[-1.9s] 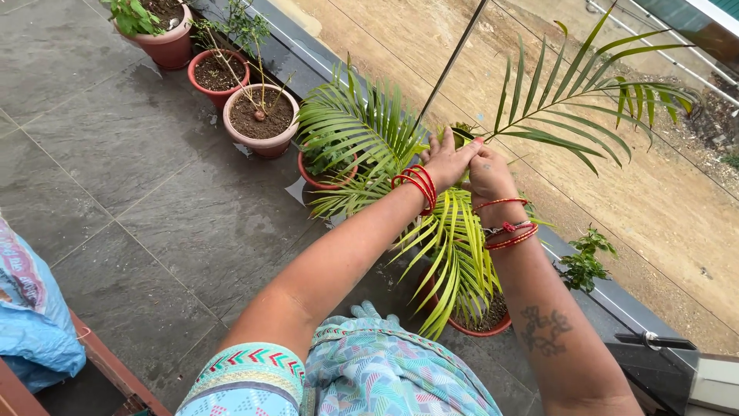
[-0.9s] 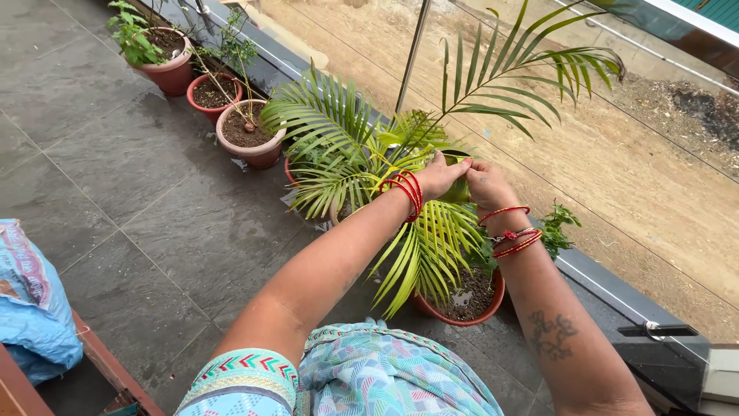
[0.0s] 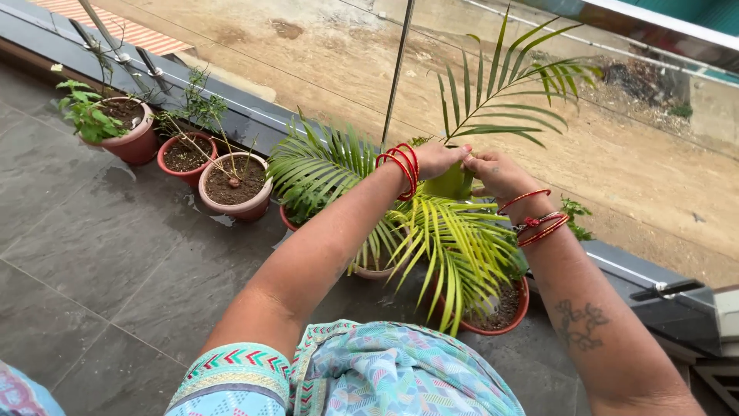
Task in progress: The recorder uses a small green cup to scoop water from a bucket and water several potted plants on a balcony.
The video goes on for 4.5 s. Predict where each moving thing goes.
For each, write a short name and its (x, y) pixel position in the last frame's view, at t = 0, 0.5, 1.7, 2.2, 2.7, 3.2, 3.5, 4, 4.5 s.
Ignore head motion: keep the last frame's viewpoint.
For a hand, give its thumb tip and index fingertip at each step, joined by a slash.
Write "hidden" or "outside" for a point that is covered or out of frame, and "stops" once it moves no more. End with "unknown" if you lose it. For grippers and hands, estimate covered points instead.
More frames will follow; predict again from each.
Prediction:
small green watering can: (448, 177) (454, 173) (402, 171) (401, 134) (448, 114) (456, 129) (439, 138) (356, 143) (342, 155)
left hand: (470, 149)/(452, 166) (478, 150)/(461, 166) (412, 135)/(394, 161) (408, 96)/(405, 125) (463, 96)/(465, 109) (472, 108)/(451, 108) (445, 118)/(436, 122) (337, 126)/(355, 130) (330, 143)/(335, 142)
right hand: (465, 157)/(460, 170) (475, 154)/(468, 166) (421, 153)/(418, 165) (422, 119)/(418, 132) (465, 97)/(458, 104) (469, 117)/(458, 122) (443, 128)/(436, 136) (333, 151)/(347, 142) (310, 164)/(327, 148)

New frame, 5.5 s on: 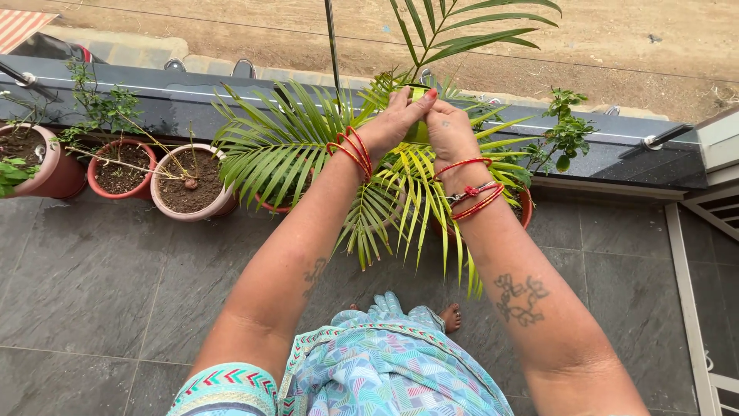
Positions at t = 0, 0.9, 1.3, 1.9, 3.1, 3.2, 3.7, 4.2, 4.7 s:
small green watering can: (418, 113) (399, 145) (365, 148) (347, 155) (429, 140) (428, 141) (410, 152) (416, 148) (449, 139)
left hand: (432, 93)/(405, 88) (413, 109)/(407, 125) (369, 114)/(372, 135) (343, 122)/(359, 132) (441, 126)/(425, 122) (441, 126)/(425, 127) (422, 136)/(404, 131) (428, 132)/(413, 135) (465, 128)/(438, 115)
right hand: (420, 101)/(409, 103) (404, 129)/(399, 131) (368, 131)/(369, 137) (355, 132)/(354, 143) (437, 129)/(427, 129) (436, 131)/(427, 131) (417, 138)/(408, 143) (423, 134)/(414, 140) (460, 129)/(454, 133)

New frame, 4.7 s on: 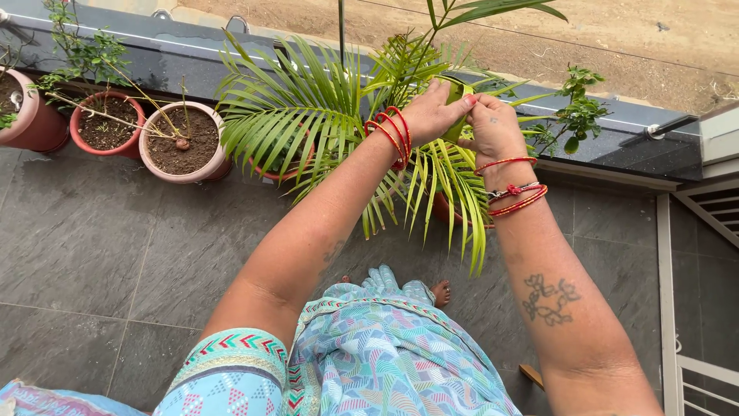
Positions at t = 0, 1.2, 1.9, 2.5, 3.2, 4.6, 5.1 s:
small green watering can: (455, 109) (446, 120) (446, 74) (460, 54) (412, 106) (455, 133) (407, 133)
left hand: (473, 98)/(444, 84) (460, 109)/(441, 103) (463, 62)/(436, 43) (479, 46)/(449, 24) (424, 87)/(394, 72) (470, 117)/(443, 120) (425, 130)/(397, 110)
right hand: (468, 98)/(461, 103) (457, 109)/(446, 113) (457, 63)/(447, 68) (465, 47)/(457, 49) (415, 83)/(404, 91) (464, 114)/(456, 122) (419, 127)/(414, 132)

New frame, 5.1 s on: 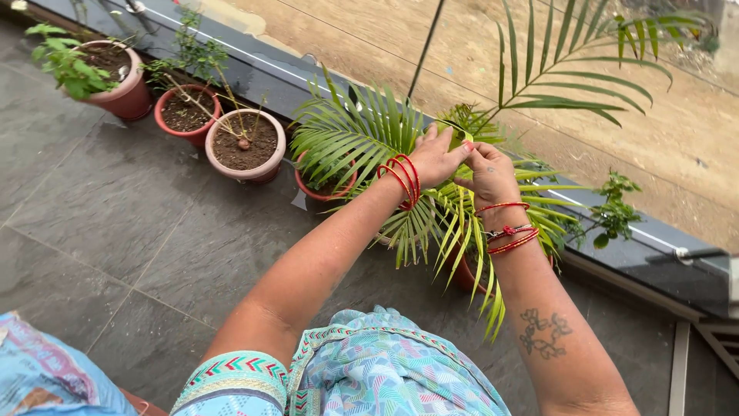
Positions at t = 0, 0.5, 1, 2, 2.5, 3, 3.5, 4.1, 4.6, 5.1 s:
small green watering can: (455, 148) (399, 161) (286, 243) outside outside outside outside outside outside outside
left hand: (472, 147)/(450, 128) (417, 165)/(370, 153) (298, 248)/(258, 243) outside outside outside outside outside outside outside
right hand: (467, 144)/(461, 148) (415, 170)/(411, 175) (300, 249)/(298, 248) outside outside outside outside outside outside outside

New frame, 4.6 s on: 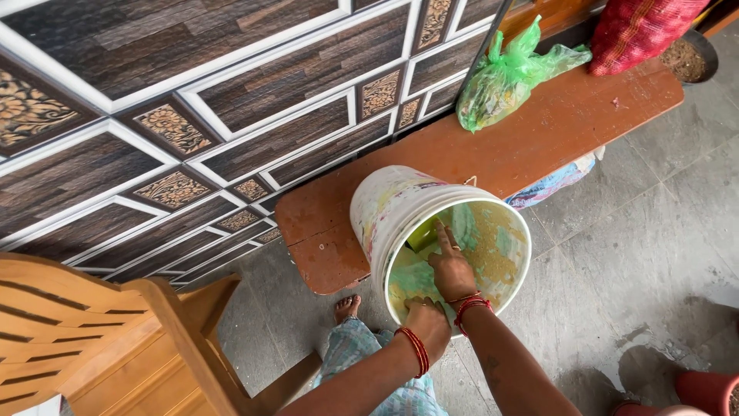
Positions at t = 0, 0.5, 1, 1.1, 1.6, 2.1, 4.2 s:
small green watering can: (424, 232) (429, 238) (400, 239) (395, 233) (395, 181) (401, 163) (510, 171)
white paint-stained bucket: (441, 248) (443, 248) (440, 241) (438, 236) (388, 183) (403, 161) (403, 161)
left hand: (445, 355)/(429, 323) (433, 345)/(439, 312) (428, 324)/(425, 316) (426, 314)/(422, 315) (411, 255)/(404, 248) (410, 190)/(369, 166) unknown
right hand: (434, 263)/(430, 263) (449, 263)/(449, 265) (413, 255)/(414, 254) (412, 249)/(413, 248) (421, 209)/(414, 197) (414, 197)/(402, 196) (505, 207)/(498, 208)

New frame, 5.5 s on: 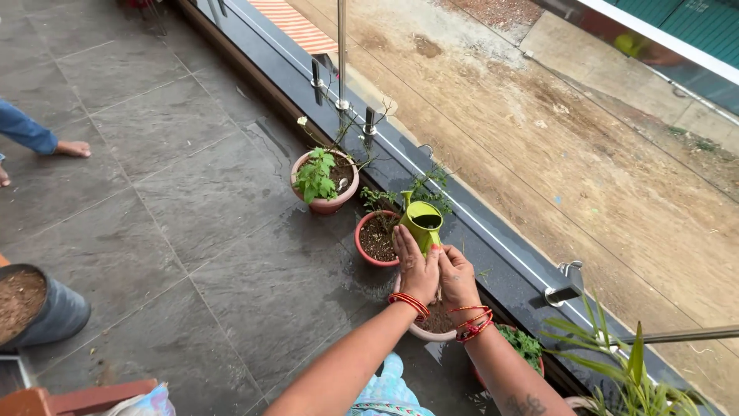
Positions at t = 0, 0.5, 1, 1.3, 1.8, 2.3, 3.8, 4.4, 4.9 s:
small green watering can: (420, 224) (472, 190) (470, 165) (462, 158) (433, 150) (408, 169) (473, 168) (472, 172) (442, 189)
left hand: (434, 244)/(398, 225) (502, 208)/(456, 191) (486, 167)/(458, 164) (475, 158)/(451, 158) (444, 145)/(423, 149) (421, 163)/(399, 169) (486, 163)/(464, 167) (476, 170)/(467, 167) (450, 190)/(437, 187)
right hand: (439, 249)/(432, 253) (495, 213)/(485, 217) (489, 187)/(482, 190) (478, 177)/(470, 183) (449, 167)/(442, 174) (424, 183)/(419, 193) (484, 183)/(482, 187) (481, 181)/(476, 186) (453, 194)/(447, 199)

